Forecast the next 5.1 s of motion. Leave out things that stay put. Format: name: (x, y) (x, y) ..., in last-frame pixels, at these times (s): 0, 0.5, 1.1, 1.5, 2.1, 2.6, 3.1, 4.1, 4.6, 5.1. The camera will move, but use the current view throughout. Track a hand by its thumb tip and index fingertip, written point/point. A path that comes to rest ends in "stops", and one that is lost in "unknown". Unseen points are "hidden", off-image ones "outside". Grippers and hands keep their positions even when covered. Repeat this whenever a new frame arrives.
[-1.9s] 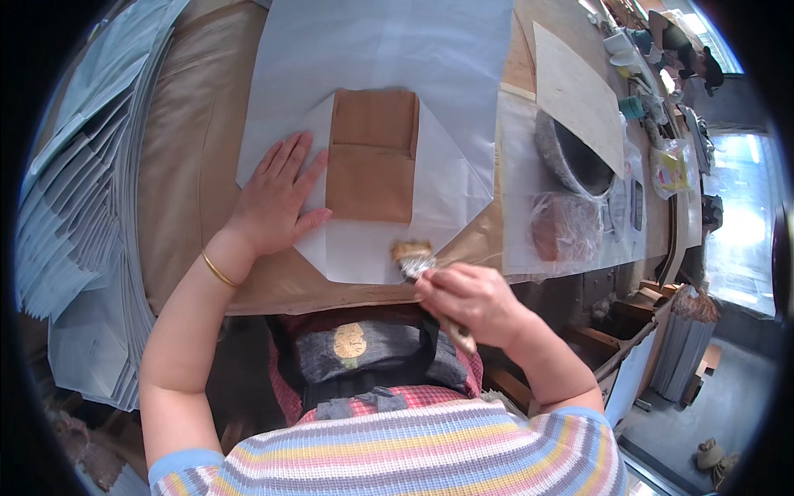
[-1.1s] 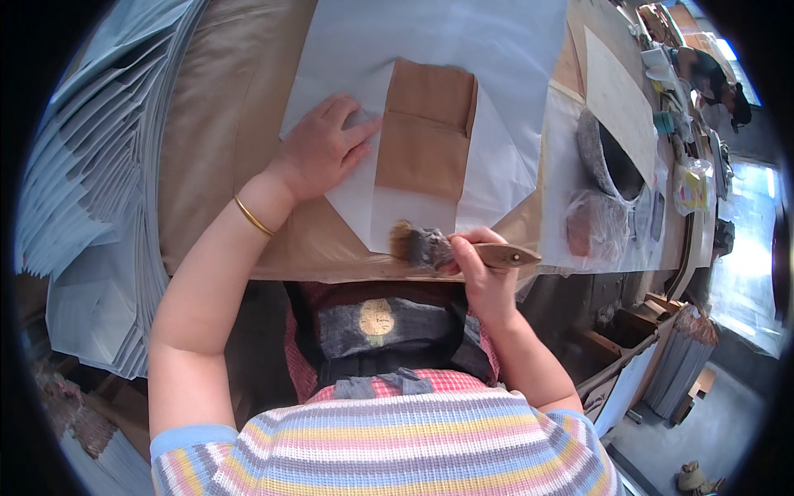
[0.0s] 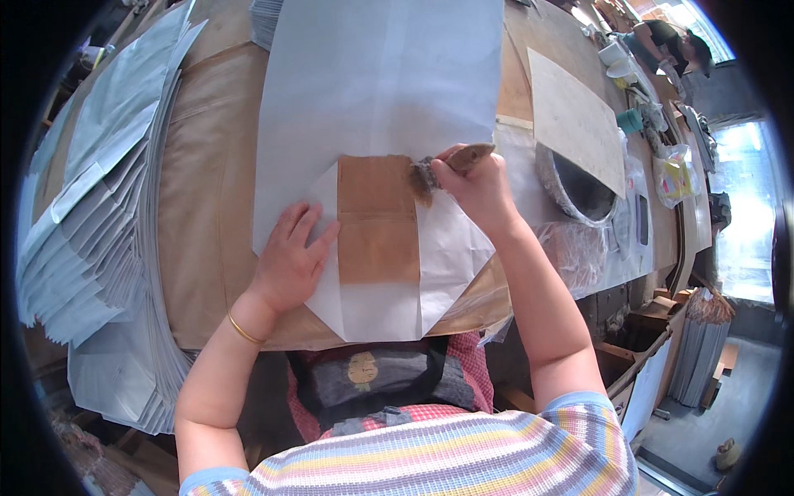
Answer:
wooden-handled glue brush: (447, 167) (345, 232) (374, 156) (456, 238) (581, 253) stops
white paper bag with brown lining: (382, 136) (372, 124) (370, 107) (380, 106) (383, 113) (382, 136) (380, 149) (373, 143) (379, 133) (380, 137)
left hand: (319, 252)/(334, 224) (329, 252)/(317, 226) (326, 249)/(318, 228) (310, 245)/(302, 223) (303, 198)/(309, 171) (303, 230)/(305, 226) (306, 297)/(330, 276) (325, 251)/(310, 250) (343, 256)/(331, 228) (353, 284)/(338, 220)
right hand: (436, 164)/(439, 165) (350, 246)/(335, 225) (359, 157)/(365, 166) (452, 249)/(446, 219) (451, 219)/(457, 181) (452, 247)/(442, 227) (457, 294)/(426, 263) (421, 247)/(442, 251) (429, 250)/(438, 239) (364, 296)/(377, 237)

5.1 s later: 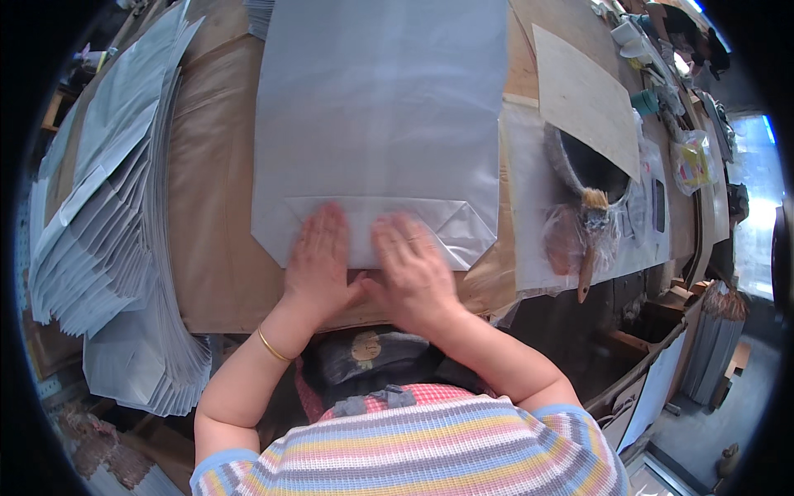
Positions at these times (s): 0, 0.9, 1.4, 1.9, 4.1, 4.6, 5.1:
white paper bag with brown lining: (381, 124) (341, 40) (127, 70) (146, 130) (67, 185) stops
stack of white bags with sealed bottoms: (109, 229) (109, 229) (109, 229) (109, 229) (123, 217) (118, 245) (114, 236)
left hand: (359, 271)/(341, 208) (302, 193)/(291, 180) (79, 237)/(86, 223) (102, 272)/(99, 237) (198, 231)/(189, 211) (192, 230)/(184, 218) (173, 230)/(164, 208)
right hand: (368, 284)/(380, 224) (437, 273)/(431, 263) (373, 290)/(368, 281) (110, 255)/(105, 220) (382, 194)/(378, 185) (381, 198)/(375, 191) (392, 197)/(385, 189)

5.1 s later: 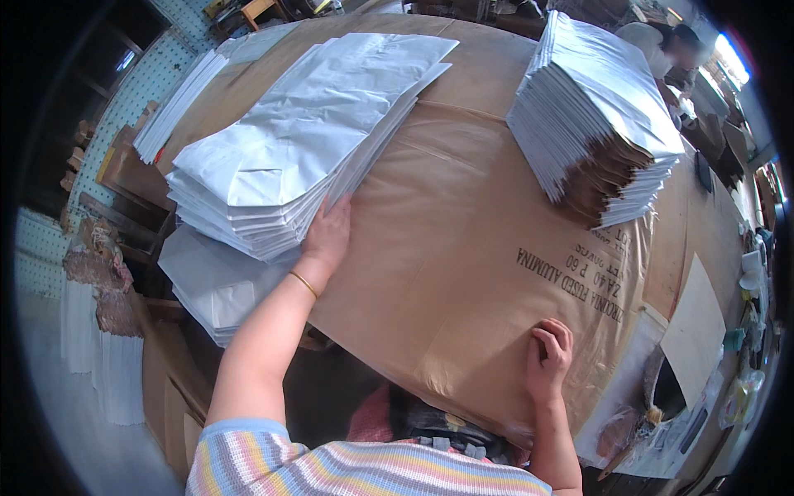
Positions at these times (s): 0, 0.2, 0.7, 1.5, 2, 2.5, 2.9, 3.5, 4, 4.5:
stack of white bags with sealed bottoms: (279, 180) (265, 172) (238, 155) (234, 144) stops
batch of unsealed white bags: (608, 87) (608, 87) (608, 87) (608, 87) (610, 88) (574, 225) (565, 237) (565, 245) stops
left hand: (341, 227)/(345, 202) (314, 211)/(321, 188) (273, 177)/(283, 158) (475, 248)/(472, 209) (480, 266)/(475, 221) (401, 230)/(407, 216) (439, 271)/(435, 248) (462, 326)/(430, 298) stops
right hand: (536, 341)/(537, 333) (537, 340)/(537, 332) (533, 348)/(537, 337) (608, 246)/(615, 227) (635, 159)/(632, 155) (534, 404)/(539, 384) (608, 347)/(621, 338) (619, 355)/(622, 341) (616, 356)/(620, 343) (616, 356)/(626, 344)

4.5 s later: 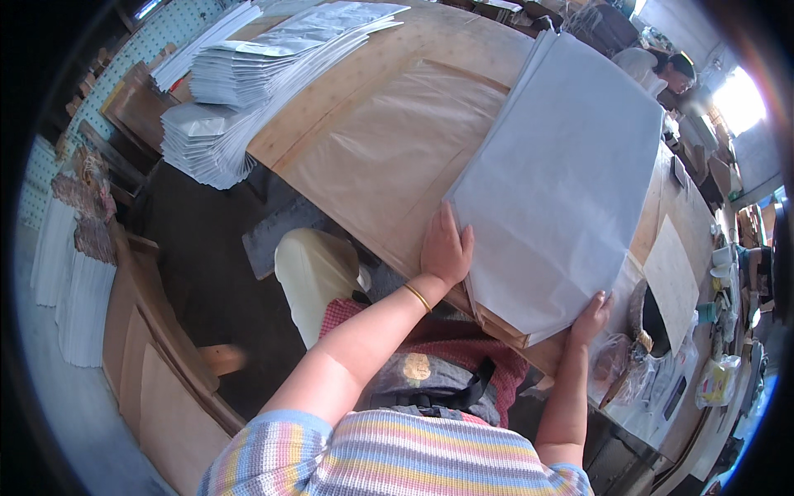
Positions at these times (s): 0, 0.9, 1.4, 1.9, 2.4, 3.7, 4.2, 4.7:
batch of unsealed white bags: (558, 186) (571, 191) (562, 207) (548, 196) (564, 175) (564, 175) hidden hidden
white paper bag with brown lining: hidden hidden hidden (549, 198) (560, 177) (561, 194) (557, 193) (552, 197)
left hand: (470, 230)/(444, 200) (285, 216)/(271, 202) (313, 234)/(309, 215) (440, 199)/(440, 194) (438, 201)/(432, 210) (456, 204)/(445, 186) (467, 209)/(471, 201) (488, 298)/(527, 245)
right hand: (602, 292)/(609, 288) (612, 303)/(621, 298) (595, 311)/(609, 307) (584, 299)/(594, 293) (576, 293)/(605, 285) (588, 318)/(589, 319) (578, 291)/(587, 284) (507, 294)/(531, 246)

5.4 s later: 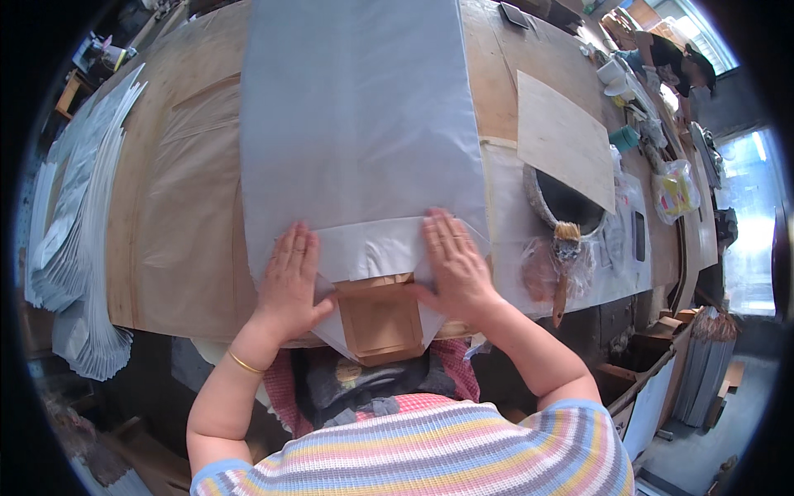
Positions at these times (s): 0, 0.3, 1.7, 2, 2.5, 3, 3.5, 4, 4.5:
white paper bag with brown lining: (362, 149) (359, 152) (365, 164) (361, 159) (355, 177) (355, 171) (353, 172) stops
left hand: (329, 293)/(313, 229) (315, 288)/(288, 224) (279, 216)/(291, 191) (272, 204)/(299, 194) (334, 217)/(346, 202) (329, 200)/(333, 198) (331, 198)/(335, 198) stops
right hand: (406, 289)/(427, 218) (399, 285)/(405, 214) (345, 225)/(339, 221) (329, 218)/(328, 220) (374, 251)/(374, 244) (398, 206)/(411, 187) (413, 214)/(408, 185) (422, 212)/(424, 187) (456, 202)/(439, 191)

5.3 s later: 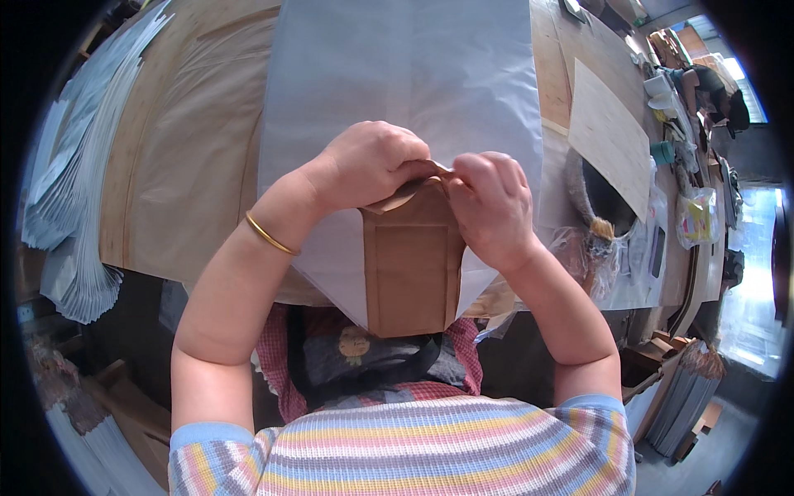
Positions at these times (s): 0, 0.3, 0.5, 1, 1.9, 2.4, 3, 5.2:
wooden-handled glue brush: (600, 248) (600, 248) (600, 248) (600, 248) (600, 248) (600, 248) (600, 248) (630, 206)
white paper bag with brown lining: (403, 105) (399, 107) (397, 108) (398, 121) (400, 121) (403, 115) (417, 101) (418, 91)
left hand: (422, 168)/(418, 167) (422, 160)/(418, 157) (422, 162)/(412, 158) (397, 131)/(382, 128) (304, 235)/(318, 187) (325, 241)/(359, 207) (349, 218)/(341, 205) (319, 262)/(330, 218)
right hand: (449, 193)/(452, 187) (444, 176)/(447, 169) (441, 197)/(442, 185) (445, 272)/(434, 223) (483, 256)/(489, 203) (481, 288)/(469, 258) (527, 262)/(530, 255) (635, 199)/(630, 206)

